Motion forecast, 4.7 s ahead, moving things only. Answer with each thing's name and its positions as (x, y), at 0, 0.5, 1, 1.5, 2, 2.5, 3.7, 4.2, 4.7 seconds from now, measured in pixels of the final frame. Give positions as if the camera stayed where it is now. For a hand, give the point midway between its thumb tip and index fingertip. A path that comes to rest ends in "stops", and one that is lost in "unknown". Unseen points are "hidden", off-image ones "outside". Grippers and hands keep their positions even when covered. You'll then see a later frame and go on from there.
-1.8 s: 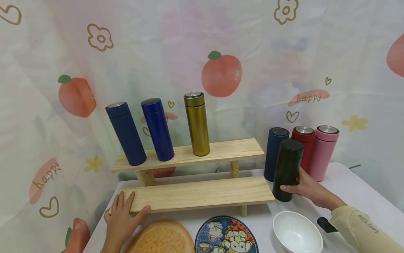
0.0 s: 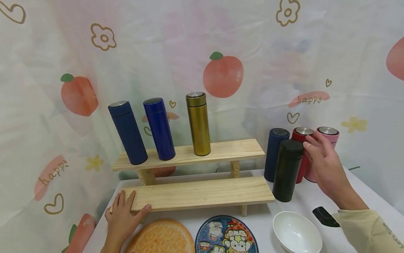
gold thermos: (199, 124) (199, 124) (199, 124) (199, 124) (199, 125) (199, 124) (201, 129) (214, 135) (234, 138)
right hand: (314, 137) (300, 112) (257, 88) (226, 87) (209, 105) (206, 121) (211, 140) (222, 147) (240, 151)

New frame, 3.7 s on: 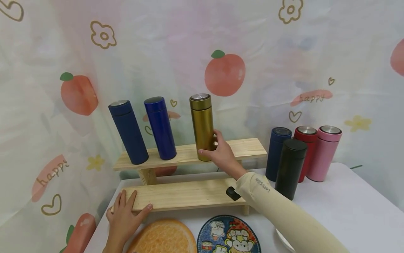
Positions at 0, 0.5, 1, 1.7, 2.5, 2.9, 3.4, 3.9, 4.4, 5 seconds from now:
gold thermos: (203, 128) (215, 134) (236, 138) (271, 151) (308, 146) (327, 143) (339, 146) (333, 156) (325, 165) (318, 171)
right hand: (213, 139) (224, 147) (242, 151) (275, 164) (306, 157) (323, 153) (335, 154) (332, 163) (327, 173) (322, 178)

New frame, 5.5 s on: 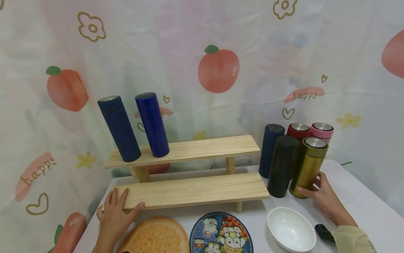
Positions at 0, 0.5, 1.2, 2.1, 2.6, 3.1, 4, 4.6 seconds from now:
right hand: (312, 176) (309, 176) (336, 148) (288, 73) (185, 40) (155, 78) (160, 121) (164, 129)

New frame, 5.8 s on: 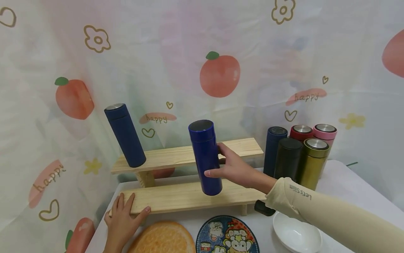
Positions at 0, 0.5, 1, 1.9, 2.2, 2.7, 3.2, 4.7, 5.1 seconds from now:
glossy royal blue thermos: (206, 157) (237, 160) (266, 165) (309, 167) (332, 165) (353, 160) (349, 158) (338, 166) (337, 166)
right hand: (213, 157) (245, 159) (273, 163) (318, 163) (339, 161) (358, 157) (355, 156) (345, 165) (345, 166)

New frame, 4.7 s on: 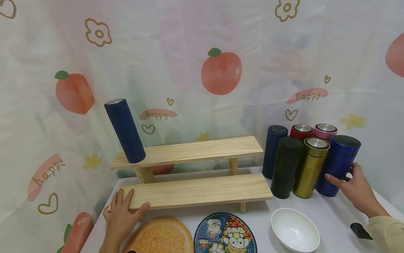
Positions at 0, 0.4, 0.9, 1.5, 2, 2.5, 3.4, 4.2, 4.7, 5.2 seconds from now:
right hand: (345, 166) (345, 167) (348, 163) (373, 147) (378, 127) (336, 111) (226, 82) (145, 82) (141, 112) (137, 132)

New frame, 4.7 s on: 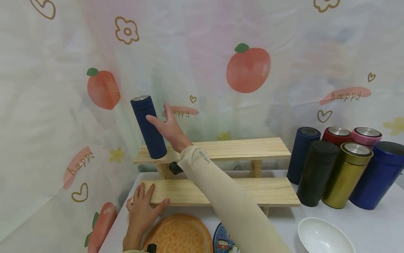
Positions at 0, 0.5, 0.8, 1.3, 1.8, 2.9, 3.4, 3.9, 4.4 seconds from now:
matte navy thermos with silver top: (149, 127) (148, 127) (148, 127) (150, 129) (159, 130) (221, 145) (259, 151) (301, 158) (321, 165)
right hand: (165, 109) (160, 129) (163, 137) (165, 139) (171, 139) (229, 152) (265, 156) (305, 163) (326, 169)

